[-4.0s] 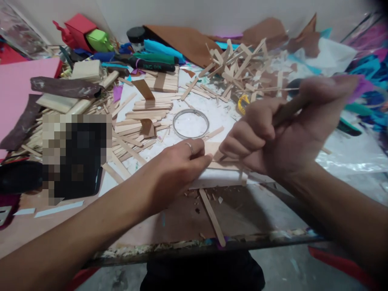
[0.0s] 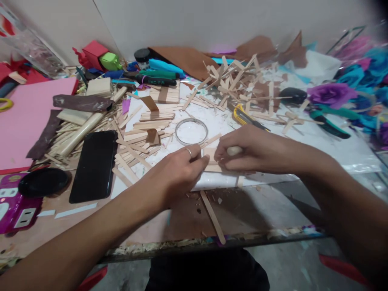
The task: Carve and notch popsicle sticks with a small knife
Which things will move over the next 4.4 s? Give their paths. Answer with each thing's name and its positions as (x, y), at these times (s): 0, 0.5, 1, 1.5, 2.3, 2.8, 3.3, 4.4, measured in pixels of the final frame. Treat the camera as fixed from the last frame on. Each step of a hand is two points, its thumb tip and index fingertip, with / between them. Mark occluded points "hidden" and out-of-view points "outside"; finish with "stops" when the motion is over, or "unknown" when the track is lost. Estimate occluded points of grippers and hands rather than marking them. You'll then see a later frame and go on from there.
small wooden-handled carving knife: (235, 150) (275, 121) (259, 129) (253, 134) (241, 142) (250, 134) (251, 141) (239, 153)

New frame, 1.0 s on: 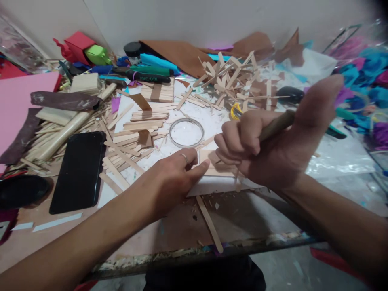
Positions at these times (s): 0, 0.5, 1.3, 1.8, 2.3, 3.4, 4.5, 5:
small wooden-handled carving knife: (261, 134) (255, 140) (241, 148) (252, 140) (253, 148) (240, 163) (245, 160) (279, 132)

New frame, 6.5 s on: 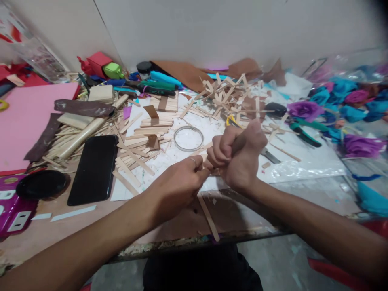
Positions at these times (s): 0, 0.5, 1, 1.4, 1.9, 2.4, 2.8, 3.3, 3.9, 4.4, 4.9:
small wooden-handled carving knife: (235, 148) (238, 160) (231, 164) (268, 135) (252, 143) (245, 144) (244, 143) (246, 141) (229, 152) (231, 148) (233, 148)
notched popsicle stick: (211, 173) (211, 175) (208, 175) (214, 173) (213, 173) (213, 172) (214, 171) (214, 173) (207, 155) stops
left hand: (207, 175)/(206, 181) (204, 179)/(199, 188) (203, 178)/(203, 188) (208, 175)/(208, 180) (203, 175)/(206, 181) (204, 175)/(208, 179) (206, 175)/(207, 179) (207, 175)/(208, 178) (198, 158)/(201, 159) (207, 161)/(204, 164) (206, 162)/(204, 164)
right hand: (265, 101)/(235, 154) (253, 145)/(251, 166) (238, 152)/(240, 171) (342, 74)/(275, 146) (301, 96)/(253, 157) (284, 98)/(245, 154) (280, 93)/(245, 151) (292, 91)/(251, 148) (215, 163)/(217, 165) (211, 163)/(219, 164) (212, 163)/(218, 165)

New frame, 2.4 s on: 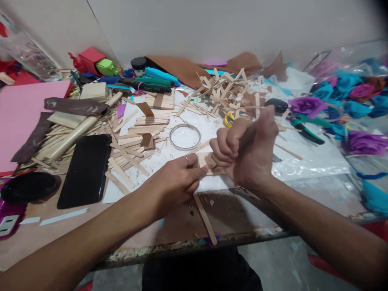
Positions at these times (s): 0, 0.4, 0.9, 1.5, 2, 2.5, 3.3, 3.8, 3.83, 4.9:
small wooden-handled carving knife: (241, 144) (240, 143) (243, 140) (226, 152) (227, 147) (230, 147) (230, 144) (239, 147) (239, 147) (239, 153)
notched popsicle stick: (210, 172) (211, 172) (211, 174) (202, 156) (202, 158) (203, 158) (206, 158) (206, 153) (206, 153) (201, 156)
left hand: (200, 176)/(205, 180) (202, 175)/(204, 180) (204, 175)/(205, 179) (193, 158)/(197, 159) (202, 161)/(199, 165) (201, 163)/(199, 165) (201, 163)/(197, 167) (204, 161)/(198, 167) (204, 162)/(198, 168) (198, 161)/(196, 165)
right hand: (284, 92)/(242, 154) (279, 87)/(242, 151) (293, 84)/(248, 147) (211, 163)/(214, 166) (206, 163)/(215, 165) (207, 164)/(214, 166) (208, 162)/(218, 164) (205, 160)/(207, 152) (204, 161)/(207, 153) (208, 158)/(210, 161)

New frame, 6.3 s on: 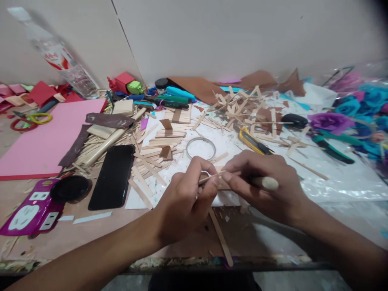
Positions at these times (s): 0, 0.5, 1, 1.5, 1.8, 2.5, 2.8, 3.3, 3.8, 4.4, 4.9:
small wooden-handled carving knife: (261, 182) (258, 186) (244, 185) (242, 192) (241, 200) (254, 186) (247, 190) (245, 187) (264, 212) (250, 179) (245, 173)
notched popsicle stick: (219, 174) (217, 172) (214, 168) (212, 171) (212, 176) (214, 174) (212, 177) (213, 174) (216, 174) (215, 164) (220, 174)
left hand: (218, 181)/(214, 179) (222, 172)/(212, 177) (223, 169)/(210, 170) (219, 174)/(208, 177) (215, 180)/(206, 183) (216, 178)/(211, 183) (213, 180)/(210, 184) (211, 178)/(211, 182) (213, 179)/(218, 175) (213, 160)/(214, 161) (215, 177)/(219, 176)
right hand: (228, 173)/(229, 178) (224, 175)/(223, 179) (219, 177)/(218, 179) (221, 181)/(219, 187) (222, 183)/(224, 196) (218, 180)/(222, 193) (219, 184)/(220, 192) (219, 182)/(219, 186) (240, 180)/(223, 175) (229, 172)/(220, 166) (234, 176)/(229, 177)

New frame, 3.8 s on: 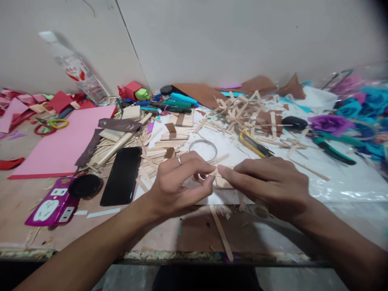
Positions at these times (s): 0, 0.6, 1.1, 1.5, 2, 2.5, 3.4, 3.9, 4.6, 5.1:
small wooden-handled carving knife: (258, 205) (247, 176) (244, 172) (260, 155) (267, 160) (258, 161) (276, 151) (270, 158) (266, 161) (258, 166)
notched popsicle stick: (215, 171) (214, 163) (221, 173) (224, 183) (224, 185) stops
left hand: (213, 177)/(217, 172) (213, 160)/(214, 160) (216, 176)/(220, 175) (218, 184)/(225, 186) (219, 185)/(222, 188) (218, 184)/(218, 190) (219, 183)/(220, 188) (219, 186)/(220, 189) (215, 186)/(225, 186) (215, 202)/(227, 188)
right hand: (238, 177)/(222, 173) (228, 170)/(220, 165) (233, 175)/(229, 177) (244, 160)/(250, 170) (302, 117)/(262, 168) (288, 126)/(261, 174) (307, 103)/(285, 164) (311, 113)/(281, 170) (286, 121)/(279, 174) (267, 125)/(272, 176)

